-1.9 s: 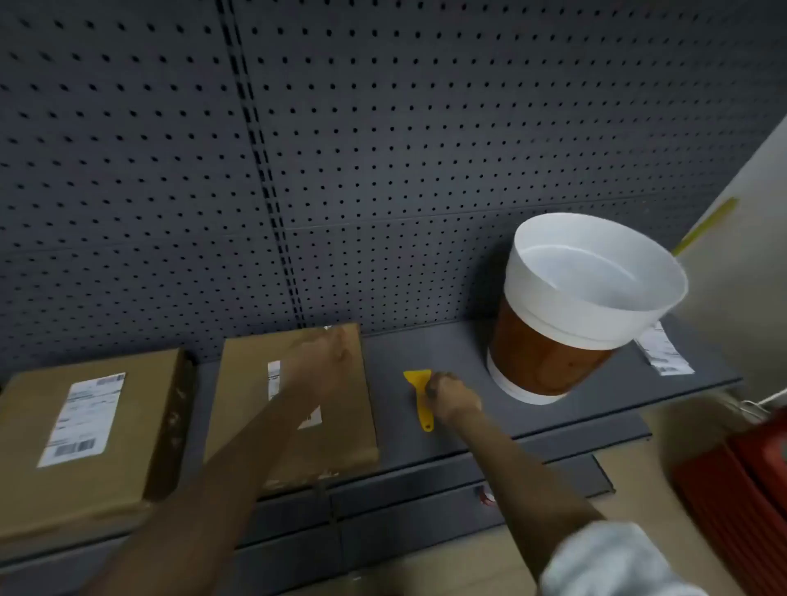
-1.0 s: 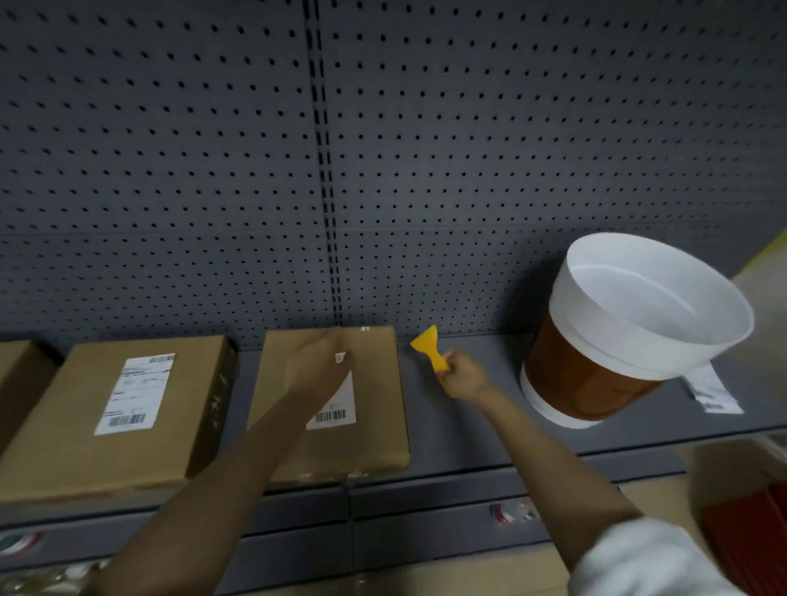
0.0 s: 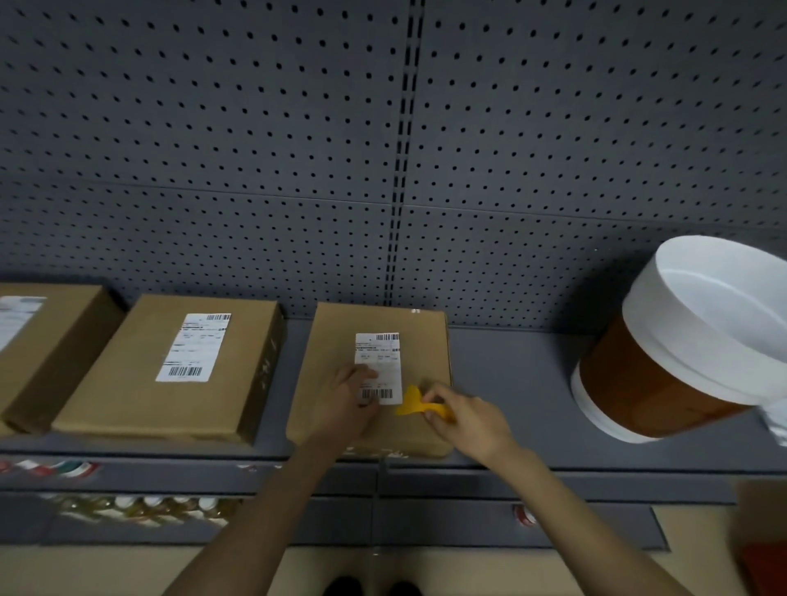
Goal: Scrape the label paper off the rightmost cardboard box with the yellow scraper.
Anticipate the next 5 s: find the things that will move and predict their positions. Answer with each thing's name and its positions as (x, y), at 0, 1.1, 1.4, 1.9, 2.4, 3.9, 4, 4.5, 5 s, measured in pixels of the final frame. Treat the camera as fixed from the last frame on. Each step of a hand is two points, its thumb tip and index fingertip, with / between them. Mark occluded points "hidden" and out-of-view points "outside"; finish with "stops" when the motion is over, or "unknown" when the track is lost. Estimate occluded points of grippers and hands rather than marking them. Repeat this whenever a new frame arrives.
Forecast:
yellow plastic scraper: (419, 404) (417, 399) (418, 399) (417, 398) (417, 401) (406, 386) (403, 387) (399, 389) (394, 382)
white shipping label: (379, 366) (379, 366) (379, 366) (379, 366) (389, 361) (384, 352) (383, 349) (369, 344) (367, 345)
left hand: (375, 398)/(373, 371) (393, 397)/(389, 390) (390, 394)/(390, 393) (395, 391)/(389, 391) (377, 383)/(378, 385) (387, 390)/(382, 366) (384, 392)/(383, 373) (369, 362)/(359, 365) (372, 382)/(366, 380)
right hand: (426, 410)/(427, 403) (422, 403)/(420, 393) (421, 405)/(417, 389) (421, 396)/(419, 401) (421, 395)/(431, 417) (411, 382)/(417, 406) (414, 385)/(414, 402) (407, 390)/(410, 392) (399, 383)/(400, 384)

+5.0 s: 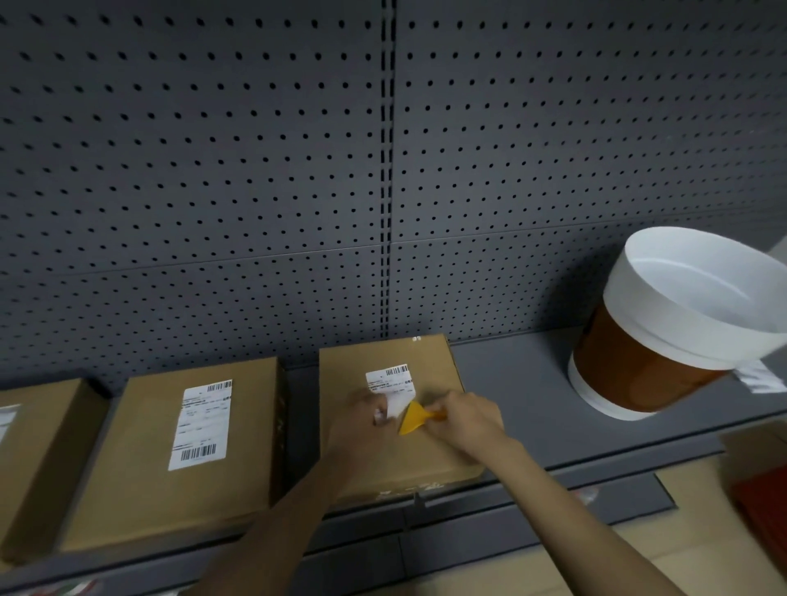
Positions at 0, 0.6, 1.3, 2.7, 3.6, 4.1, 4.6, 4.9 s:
yellow plastic scraper: (418, 417) (411, 428) (404, 420) (387, 397) (383, 392) (381, 392) (377, 387) (371, 385)
white shipping label: (391, 388) (380, 368) (384, 395) (374, 389) (373, 386) (367, 367) (363, 361) (361, 360)
left hand: (395, 421)/(389, 420) (371, 365)/(366, 372) (384, 413)/(371, 400) (384, 416)/(386, 387) (380, 403)/(375, 385) (361, 377)/(361, 379) (355, 371)/(353, 374) (357, 370)/(354, 377)
right hand: (423, 416)/(423, 417) (430, 417)/(426, 421) (412, 419)/(416, 428) (396, 397)/(399, 408) (388, 395)/(393, 407) (387, 396)/(392, 408) (383, 391)/(387, 402) (377, 388)/(382, 401)

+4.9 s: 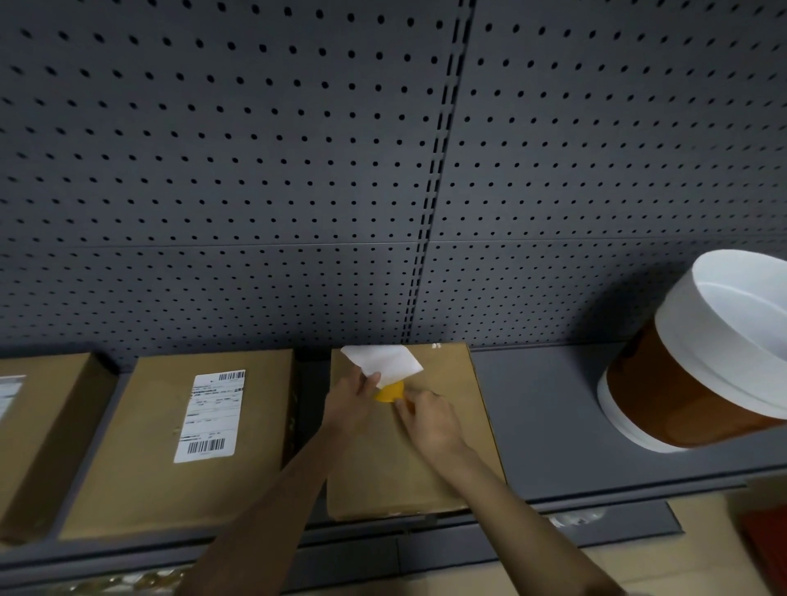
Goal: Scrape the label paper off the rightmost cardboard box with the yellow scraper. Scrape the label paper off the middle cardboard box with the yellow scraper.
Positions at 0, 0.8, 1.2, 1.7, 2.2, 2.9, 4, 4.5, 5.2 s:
yellow plastic scraper: (392, 392) (389, 389) (383, 387) (372, 364) (297, 411) (199, 403) (232, 463) (249, 460) (240, 463)
white shipping label: (382, 362) (373, 357) (367, 355) (312, 344) (138, 448) (88, 342) (172, 390) (177, 385) (154, 432)
left hand: (378, 375)/(374, 380) (374, 365)/(366, 379) (362, 364)/(363, 373) (306, 357)/(305, 338) (143, 474)/(113, 434) (54, 393)/(105, 350) (155, 446)/(190, 395) (181, 446)/(192, 391) (199, 448)/(217, 431)
right hand: (398, 396)/(402, 410) (396, 393)/(403, 409) (390, 391)/(399, 409) (379, 368)/(370, 369) (302, 418)/(303, 400) (199, 414)/(209, 403) (231, 469)/(243, 461) (248, 468)/(259, 462) (240, 468)/(250, 462)

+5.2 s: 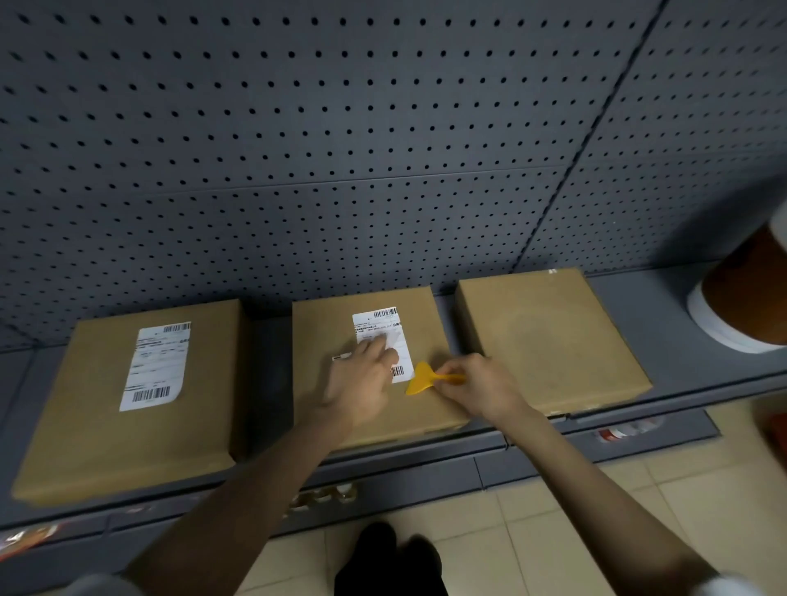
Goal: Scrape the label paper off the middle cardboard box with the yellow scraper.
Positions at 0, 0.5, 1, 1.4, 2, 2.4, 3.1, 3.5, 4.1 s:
yellow plastic scraper: (428, 377) (423, 374) (441, 373) (438, 379) (414, 368) (422, 369) (412, 371) (415, 368) (420, 366)
white shipping label: (341, 359) (342, 362) (341, 367) (341, 360) (342, 358) (344, 360) hidden hidden (362, 393)
left hand: (387, 368)/(392, 355) (404, 371)/(400, 357) (399, 363)/(402, 368) (389, 358)/(398, 361) (389, 354)/(395, 355) (403, 362)/(403, 357) (393, 357)/(394, 362) (393, 359)/(391, 364) (386, 358)/(387, 359)
right hand: (433, 380)/(434, 377) (424, 373)/(427, 365) (448, 377)/(450, 371) (440, 382)/(443, 381) (419, 372)/(422, 368) (419, 373)/(422, 369) (418, 375)/(420, 370) (420, 374)/(422, 369) (423, 370)/(425, 365)

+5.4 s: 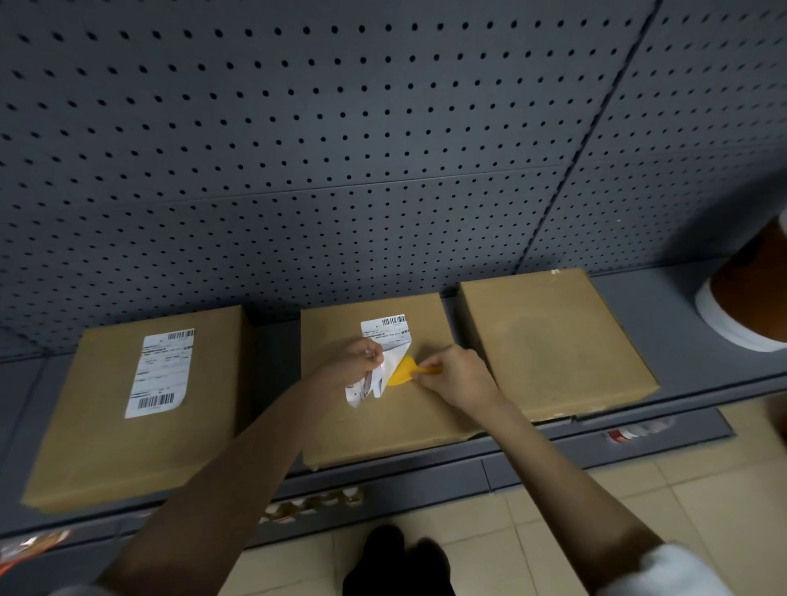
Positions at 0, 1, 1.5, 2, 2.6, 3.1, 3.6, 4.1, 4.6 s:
yellow plastic scraper: (408, 370) (408, 364) (449, 353) (408, 366) (414, 361) (413, 350) (424, 355) (422, 344) (428, 350)
white shipping label: (355, 393) (374, 366) (360, 384) (358, 383) (359, 381) (360, 376) (354, 379) (353, 379) (345, 366)
white shipping label: (389, 347) (390, 344) (394, 341) (392, 340) (393, 340) (390, 337) (389, 341) (389, 340) (377, 333)
left hand: (379, 359)/(383, 360) (390, 377)/(376, 337) (379, 360)/(373, 342) (379, 356)/(373, 339) (382, 351)/(377, 342) (373, 342)/(373, 333) (371, 345)/(373, 339) (374, 346)/(371, 339) (354, 332)/(358, 328)
right hand: (413, 374)/(417, 370) (410, 366)/(413, 365) (456, 357)/(458, 355) (413, 372)/(417, 368) (417, 365)/(422, 361) (417, 354)/(421, 351) (432, 357)/(435, 354) (430, 348)/(431, 345) (435, 354)/(436, 349)

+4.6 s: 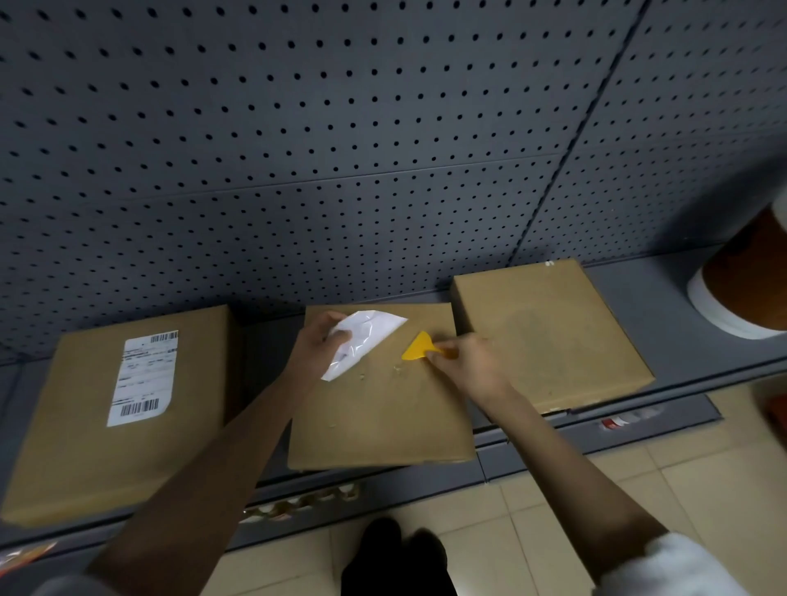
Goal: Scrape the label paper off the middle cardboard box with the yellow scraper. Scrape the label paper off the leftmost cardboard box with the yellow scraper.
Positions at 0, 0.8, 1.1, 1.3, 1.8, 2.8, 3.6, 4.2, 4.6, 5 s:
yellow plastic scraper: (422, 348) (384, 350) (373, 341) (380, 341) (372, 337) (424, 316) (293, 344) (107, 399) (86, 434) (143, 428)
white shipping label: (337, 366) (330, 355) (328, 352) (328, 351) (327, 348) (298, 329) (143, 390) outside outside outside
white shipping label: (369, 331) (358, 315) (355, 311) (354, 312) (348, 308) (308, 276) (174, 326) outside outside outside
left hand: (345, 330)/(350, 327) (307, 284)/(312, 278) (326, 326)/(326, 319) (327, 324)/(329, 315) (331, 319)/(324, 311) (284, 300)/(287, 292) (123, 348)/(111, 321) outside outside outside
right hand: (429, 351)/(430, 345) (388, 355)/(395, 356) (378, 345)/(385, 346) (383, 345)/(390, 344) (377, 339)/(384, 340) (431, 321)/(438, 319) (302, 350)/(306, 353) (112, 408)/(129, 405) (85, 444)/(111, 433) (140, 437)/(169, 421)

